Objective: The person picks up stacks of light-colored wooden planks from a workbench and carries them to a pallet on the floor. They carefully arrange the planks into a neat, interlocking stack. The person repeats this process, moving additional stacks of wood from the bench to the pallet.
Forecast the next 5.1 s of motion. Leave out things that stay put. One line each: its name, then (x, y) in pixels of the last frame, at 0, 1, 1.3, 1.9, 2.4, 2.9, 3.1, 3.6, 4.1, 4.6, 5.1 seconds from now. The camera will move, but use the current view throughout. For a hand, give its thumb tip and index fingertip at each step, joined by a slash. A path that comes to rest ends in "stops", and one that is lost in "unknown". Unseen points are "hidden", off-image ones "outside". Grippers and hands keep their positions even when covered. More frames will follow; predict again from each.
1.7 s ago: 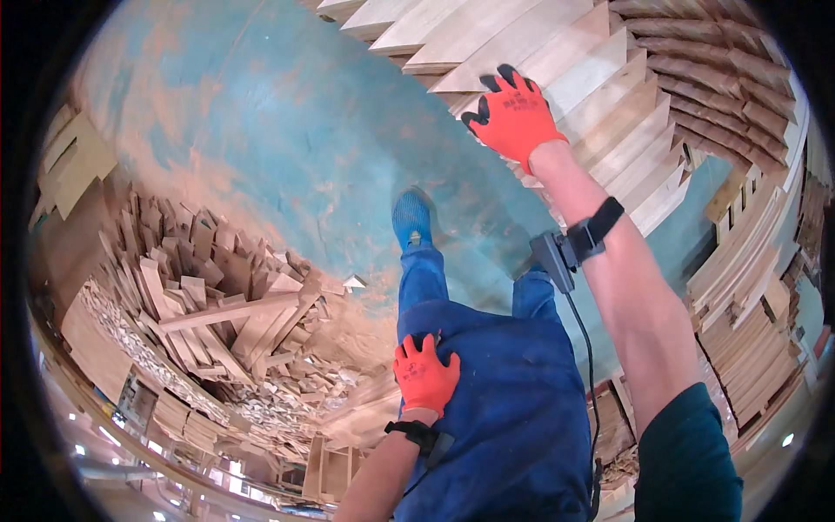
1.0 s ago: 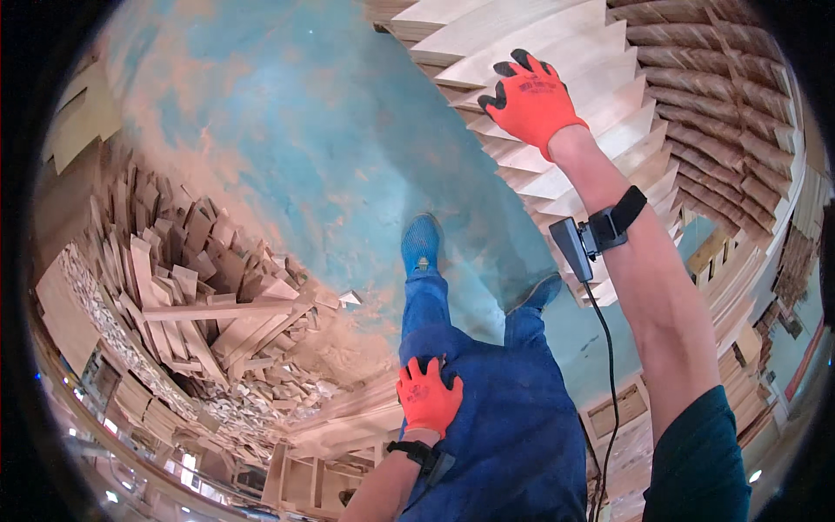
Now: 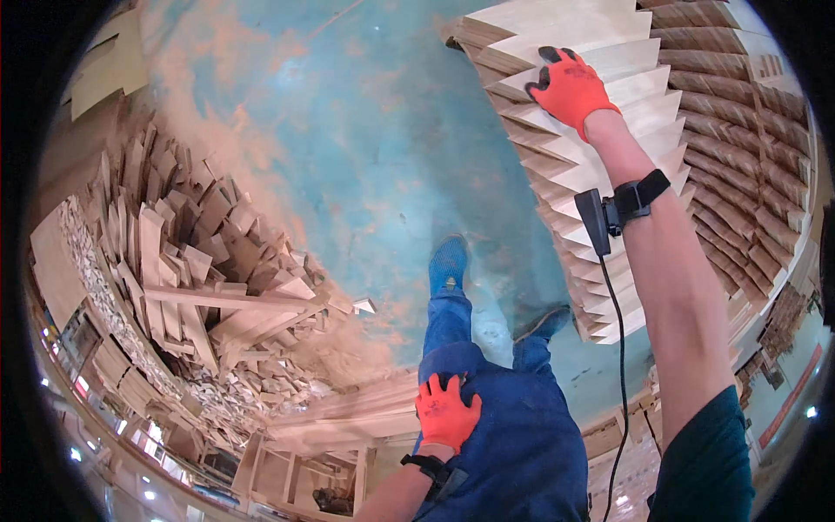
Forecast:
left hand: (475, 397)/(456, 378) (346, 408)/(348, 402) (219, 348)/(230, 338) (78, 120)/(93, 130) unknown
right hand: (529, 80)/(546, 70) (701, 273)/(692, 238) (721, 175)/(701, 166) unknown

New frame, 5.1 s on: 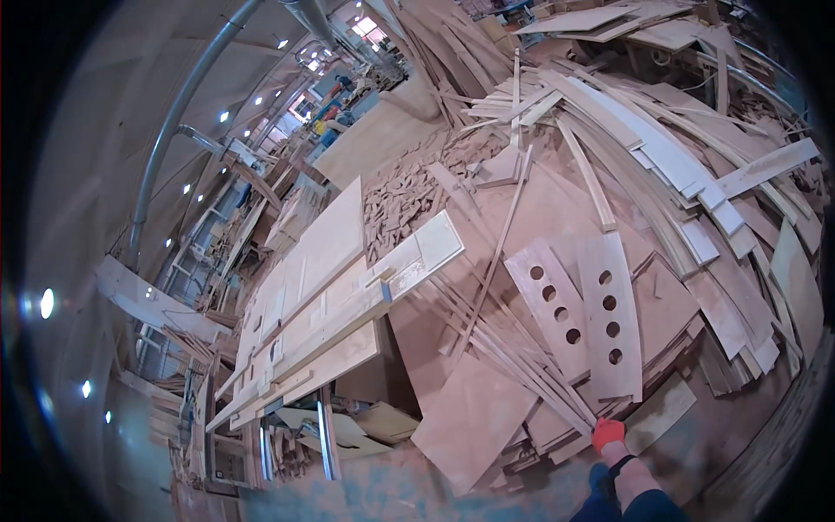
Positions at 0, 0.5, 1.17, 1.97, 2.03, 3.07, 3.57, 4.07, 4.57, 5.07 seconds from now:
long thin wooden strips: (509, 352) (511, 366) (436, 519) outside (405, 521) outside outside outside outside (215, 503)
right hand: (592, 433)/(602, 425) (584, 471)/(590, 471) outside outside outside outside outside outside outside (211, 518)/(214, 518)

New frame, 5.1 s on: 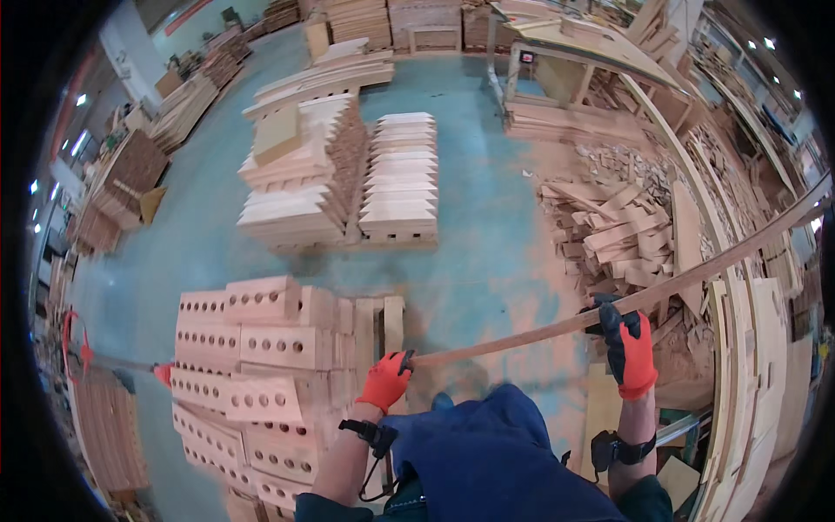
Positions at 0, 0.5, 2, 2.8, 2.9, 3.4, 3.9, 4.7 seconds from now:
long thin wooden strips: (639, 300) (534, 136) (409, 169) (412, 185) (413, 195) (414, 191) (416, 174) (421, 163)
left hand: (409, 372)/(410, 356) (430, 307)/(417, 297) (400, 224)/(396, 223) (412, 229)/(397, 234) (411, 230)/(397, 234) (412, 235)/(405, 235) (414, 244)/(404, 245) (387, 215)/(378, 217)
right hand: (607, 311)/(598, 302) (508, 159)/(497, 168) (467, 178)/(469, 182) (473, 188)/(475, 191) (475, 187)/(476, 191) (474, 185)/(474, 187) (469, 195)/(472, 198) (440, 162)/(438, 164)

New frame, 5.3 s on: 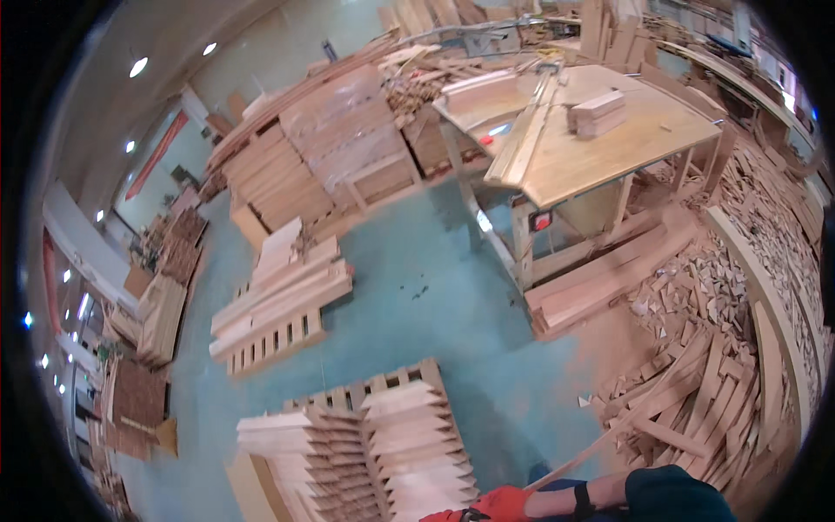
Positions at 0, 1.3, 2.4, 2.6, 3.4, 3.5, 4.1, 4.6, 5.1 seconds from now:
long thin wooden strips: (555, 475) (446, 188) (489, 117) (502, 112) (557, 115) (559, 117) (561, 120) stops
plywood sliding saw table with angled fence: (587, 130) (587, 130) (587, 130) (587, 130) (587, 130) (587, 130) (587, 130) (560, 119) (561, 120)
left hand: outside/(462, 518) (435, 191)/(443, 180) (482, 116)/(489, 108) (496, 111)/(504, 104) (555, 108)/(563, 105) (558, 110)/(565, 107) (560, 108)/(568, 107) (559, 100)/(565, 99) (560, 101)/(565, 100)
right hand: outside/(481, 512) (451, 190)/(455, 196) (487, 117)/(490, 125) (501, 114)/(504, 121) (554, 121)/(559, 123) stops

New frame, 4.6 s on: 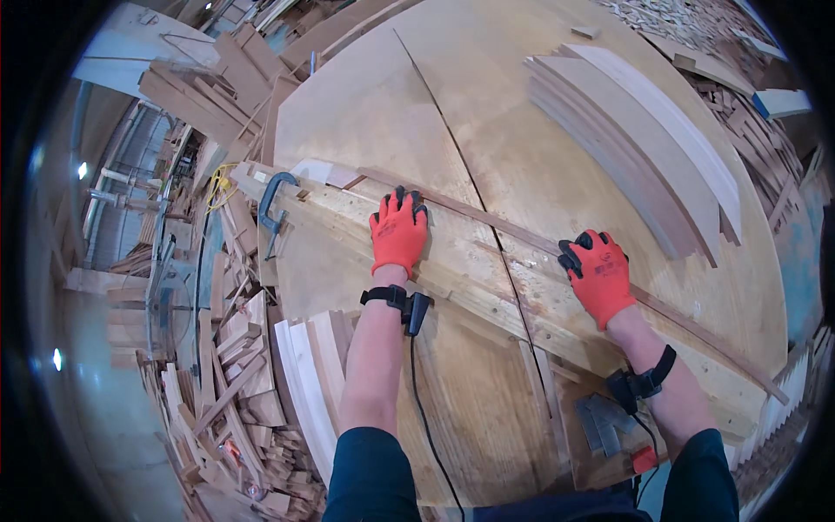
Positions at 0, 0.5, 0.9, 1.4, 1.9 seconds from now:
plywood sliding saw table with angled fence: (500, 238) (495, 227) (515, 216) (525, 205) (527, 206)

